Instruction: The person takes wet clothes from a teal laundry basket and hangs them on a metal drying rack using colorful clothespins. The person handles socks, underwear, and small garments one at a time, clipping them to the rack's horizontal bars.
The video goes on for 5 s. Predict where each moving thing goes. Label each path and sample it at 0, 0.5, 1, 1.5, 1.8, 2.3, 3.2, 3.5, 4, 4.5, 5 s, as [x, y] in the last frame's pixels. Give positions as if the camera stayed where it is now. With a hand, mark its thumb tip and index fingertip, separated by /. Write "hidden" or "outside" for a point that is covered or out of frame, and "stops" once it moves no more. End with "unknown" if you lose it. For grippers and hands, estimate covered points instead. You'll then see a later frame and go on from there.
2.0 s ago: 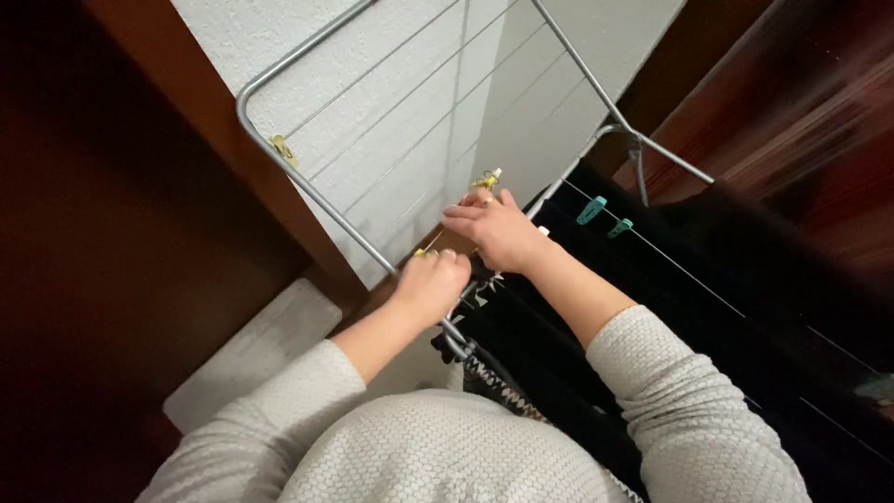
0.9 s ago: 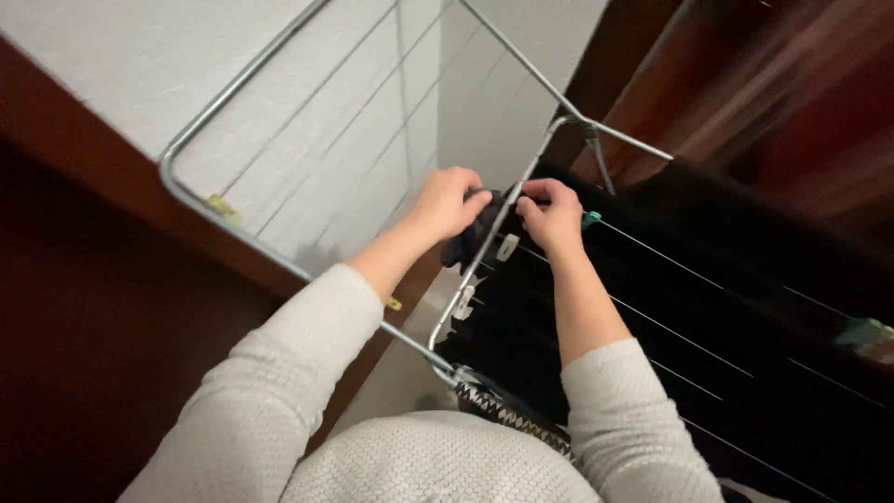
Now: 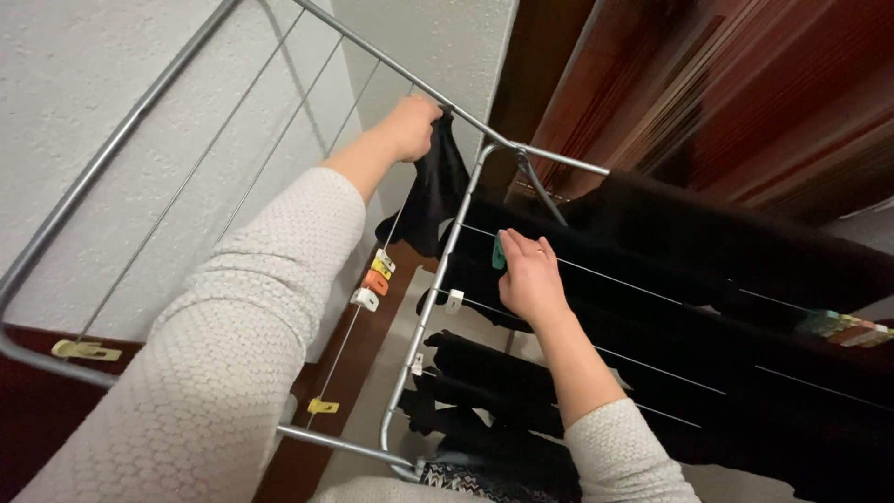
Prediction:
dark gray underwear: [436, 182] [436, 171] [446, 188] [439, 160] stops
teal clothespin: [499, 253] [501, 234] [455, 123] [437, 118] stops
black underwear: hidden hidden hidden hidden hidden hidden outside outside outside [586, 378] [436, 194]
left hand: [428, 127]/[441, 118] [424, 133]/[435, 110] [432, 139]/[447, 138] [420, 156]/[405, 152] [429, 154]/[426, 143] [656, 296]/[659, 292] [805, 418]/[784, 400] outside outside [415, 383]/[406, 377] [381, 126]/[384, 139]
right hand: [511, 277]/[503, 235] [496, 243]/[507, 227] [476, 110]/[467, 129] [516, 113]/[515, 142] [646, 215]/[634, 229] outside outside outside outside [888, 324]/outside [559, 153]/[556, 136]

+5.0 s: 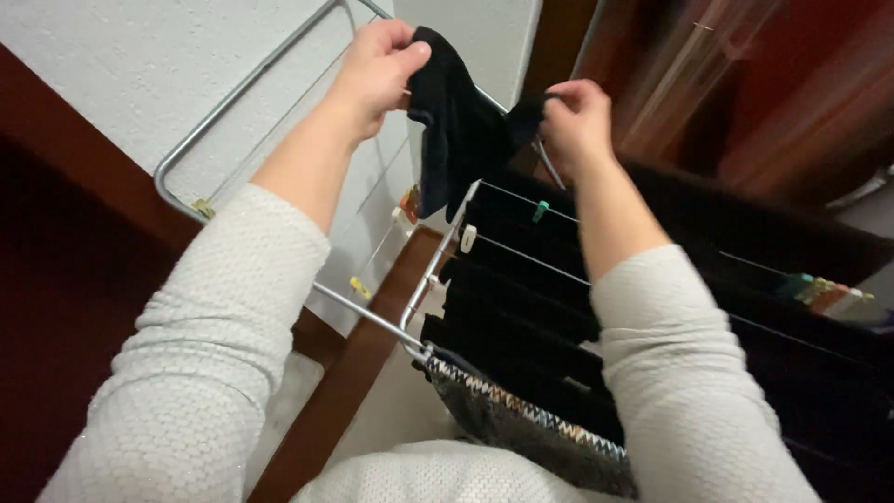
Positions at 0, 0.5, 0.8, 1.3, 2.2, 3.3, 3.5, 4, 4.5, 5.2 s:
black underwear: [458, 126] [447, 169] [453, 164] [442, 158] [433, 196] [445, 160] stops
cream clothespin: [419, 185] [419, 185] [417, 182] [419, 188] [433, 141] [443, 136] stops
left hand: [424, 49]/[425, 57] [446, 125]/[444, 126] [459, 130]/[457, 127] [437, 127]/[438, 126] [418, 169]/[425, 167] [517, 253]/[526, 249] [561, 270]/[565, 270] [711, 351]/[710, 348] [746, 356]/[744, 355] outside
right hand: [553, 105]/[551, 92] [433, 210]/[429, 208] [416, 203]/[407, 197] [419, 206]/[419, 204] [441, 144]/[445, 142] [829, 360]/[820, 353] outside outside outside outside

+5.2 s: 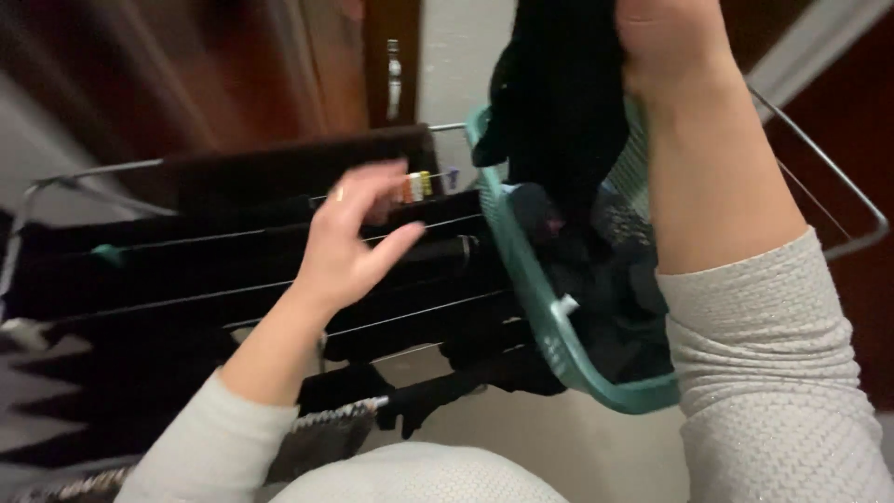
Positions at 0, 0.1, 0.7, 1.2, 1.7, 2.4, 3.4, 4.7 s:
black underwear: [556, 98] [465, 132] outside outside outside outside outside outside
left hand: [419, 227]/[408, 178] [424, 195]/[305, 39] outside outside outside outside outside outside
right hand: [496, 9]/outside [366, 52]/[377, 8] [54, 318]/[61, 303] outside outside outside outside outside

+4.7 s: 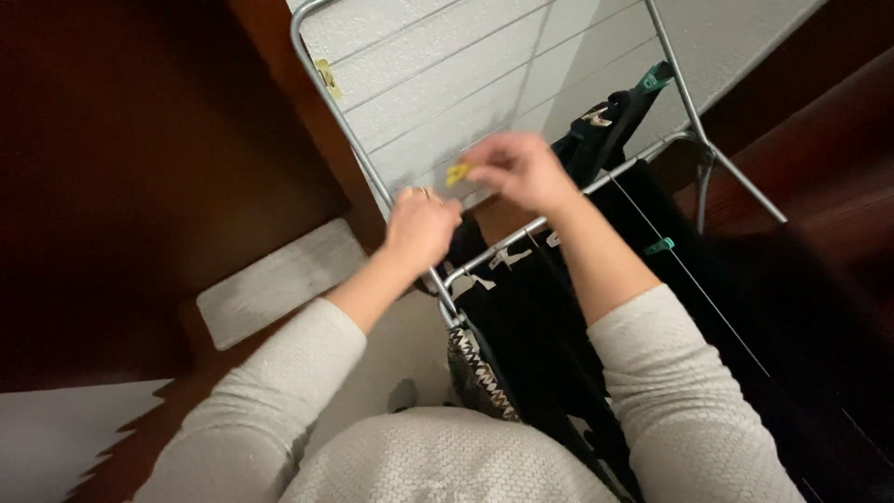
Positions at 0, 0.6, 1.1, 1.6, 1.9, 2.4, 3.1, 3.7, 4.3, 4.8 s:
black underwear: [458, 245] [429, 257] [430, 235] stops
yellow clothespin: [457, 173] [446, 193] [438, 209] stops
left hand: [458, 219]/[447, 225] [420, 200]/[417, 210] [394, 209]/[402, 209] [478, 266]/[468, 268] [541, 324]/[549, 326] [695, 492]/[706, 499] outside outside outside outside
right hand: [464, 177]/[462, 161] [439, 217]/[443, 220] [496, 228]/[507, 206] [635, 389]/[650, 373] outside outside outside outside outside outside

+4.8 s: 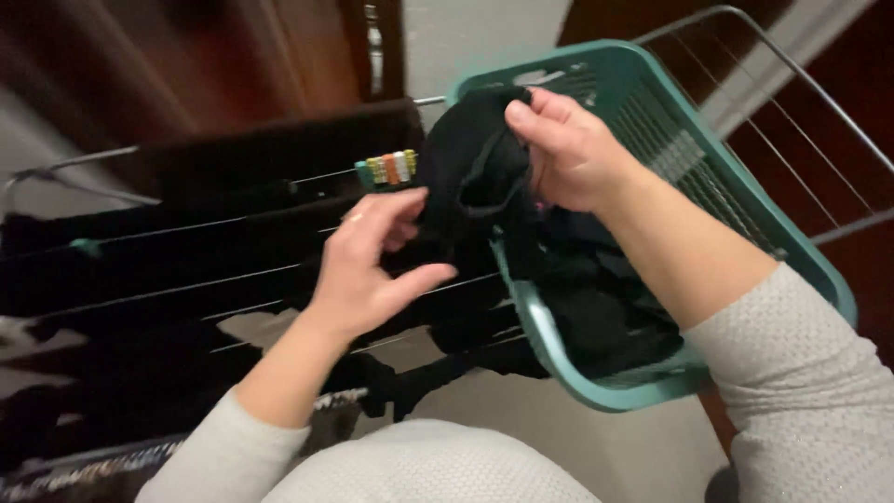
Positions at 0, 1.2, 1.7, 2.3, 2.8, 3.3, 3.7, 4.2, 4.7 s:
black underwear with white tag: [475, 168] outside outside outside outside outside outside stops
left hand: [452, 272]/[425, 197] outside outside outside outside outside outside outside outside/[26, 408]
right hand: [511, 111]/[493, 118] [82, 279]/[75, 265] outside outside outside outside outside [145, 317]/[147, 305] [284, 317]/[279, 305]

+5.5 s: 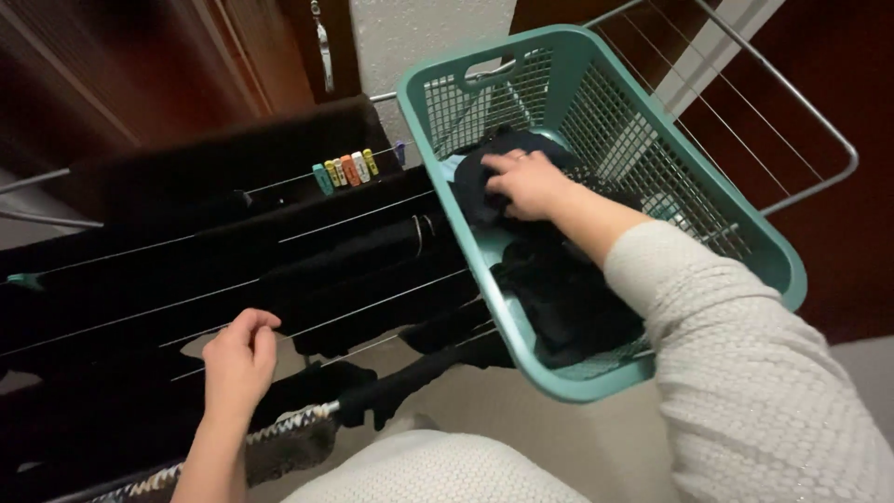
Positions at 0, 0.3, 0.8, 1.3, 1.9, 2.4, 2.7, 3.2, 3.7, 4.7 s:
light blue underwear: [450, 168] [450, 168] [443, 174] [460, 93] [131, 264] outside outside outside outside outside
dark sock with pink and blue pattern: [489, 189] [542, 268] [534, 298] [534, 298] hidden hidden hidden hidden hidden hidden
left hand: [261, 332]/[279, 330] [270, 326]/[277, 326] [281, 330]/[287, 332] [275, 322]/[285, 317] [200, 396]/[78, 329] outside outside outside outside outside
right hand: [510, 215]/[489, 191] [549, 246]/[538, 242] [456, 188]/[455, 160] [491, 56]/[487, 49] [165, 180]/[137, 163] outside outside outside outside outside

